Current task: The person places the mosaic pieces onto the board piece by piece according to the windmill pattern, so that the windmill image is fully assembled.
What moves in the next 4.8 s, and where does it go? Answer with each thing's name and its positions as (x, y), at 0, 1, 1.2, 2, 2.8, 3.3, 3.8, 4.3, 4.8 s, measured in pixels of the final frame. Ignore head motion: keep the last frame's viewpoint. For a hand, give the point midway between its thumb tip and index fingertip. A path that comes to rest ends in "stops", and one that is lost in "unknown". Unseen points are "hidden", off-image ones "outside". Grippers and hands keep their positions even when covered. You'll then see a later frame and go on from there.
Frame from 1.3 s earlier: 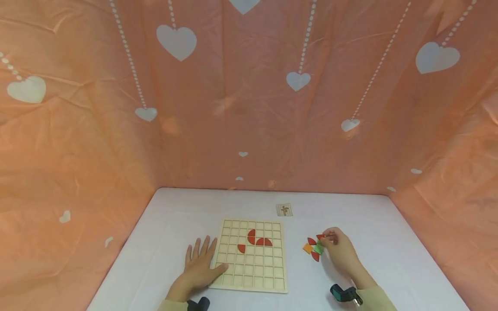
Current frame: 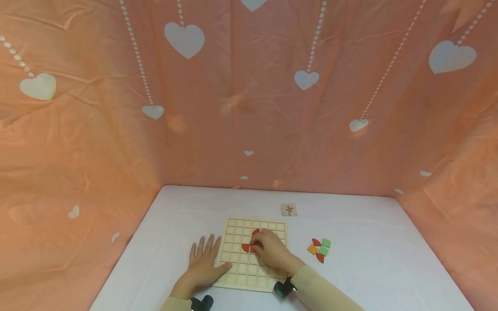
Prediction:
red quarter-circle tile: (316, 242) (316, 242) (316, 242) (316, 242) (316, 242) (316, 241) (290, 244) (262, 249) (262, 250)
right hand: (249, 247) (252, 246) (267, 240) (316, 251) (314, 245) (313, 244) (288, 244) (261, 248) (261, 252)

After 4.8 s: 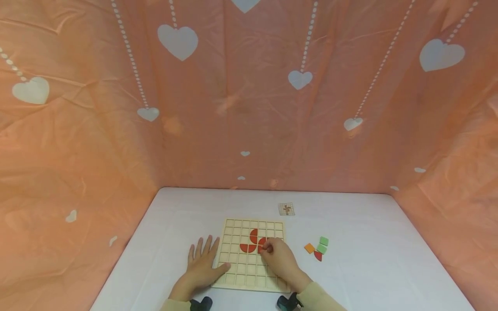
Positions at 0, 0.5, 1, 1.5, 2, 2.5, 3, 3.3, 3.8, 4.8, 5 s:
right hand: (259, 252) (259, 252) (259, 251) (259, 252) (270, 248) (313, 256) stops

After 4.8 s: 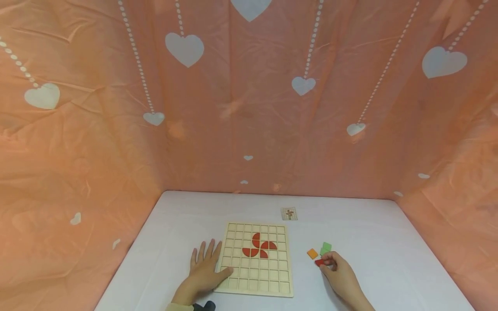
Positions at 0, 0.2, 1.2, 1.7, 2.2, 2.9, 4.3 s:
red quarter-circle tile: (319, 262) (319, 262) (264, 263) stops
right hand: (318, 264) (318, 263) (262, 260) (261, 261) (264, 259) (264, 257) (326, 243)

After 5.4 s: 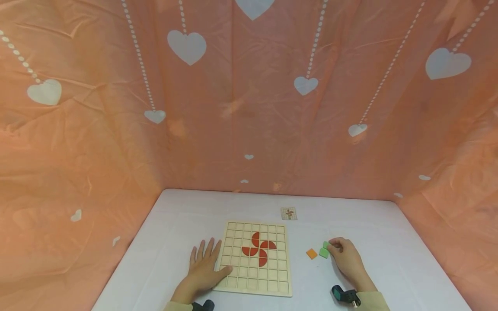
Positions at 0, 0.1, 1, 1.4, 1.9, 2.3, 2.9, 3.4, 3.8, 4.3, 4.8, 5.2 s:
green square tile: (326, 245) (326, 245) (322, 241) (281, 249) (256, 258) (254, 261) stops
right hand: (327, 245) (327, 245) (322, 240) (282, 246) (255, 256) (252, 259) (250, 261) (252, 261) (279, 251) (306, 249) (309, 253) (309, 254)

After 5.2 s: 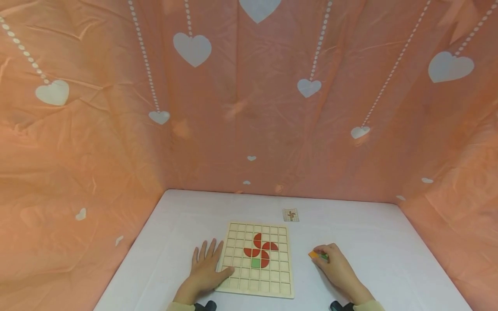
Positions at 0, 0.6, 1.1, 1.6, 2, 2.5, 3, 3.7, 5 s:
orange square tile: (313, 255) (312, 255) (313, 256) (313, 256) (304, 256) (275, 262) (255, 271) stops
right hand: (311, 256) (309, 255) (312, 257) (312, 258) (303, 256) (274, 261) (254, 271) (251, 274) (310, 248)

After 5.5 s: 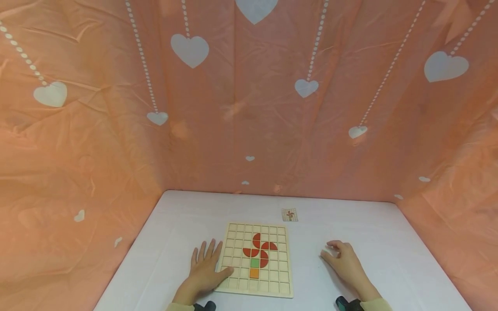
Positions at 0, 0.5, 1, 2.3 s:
green square tile: (324, 253) (325, 253) (323, 255) (253, 282)
right hand: (322, 250) (322, 255) (320, 255) (250, 281)

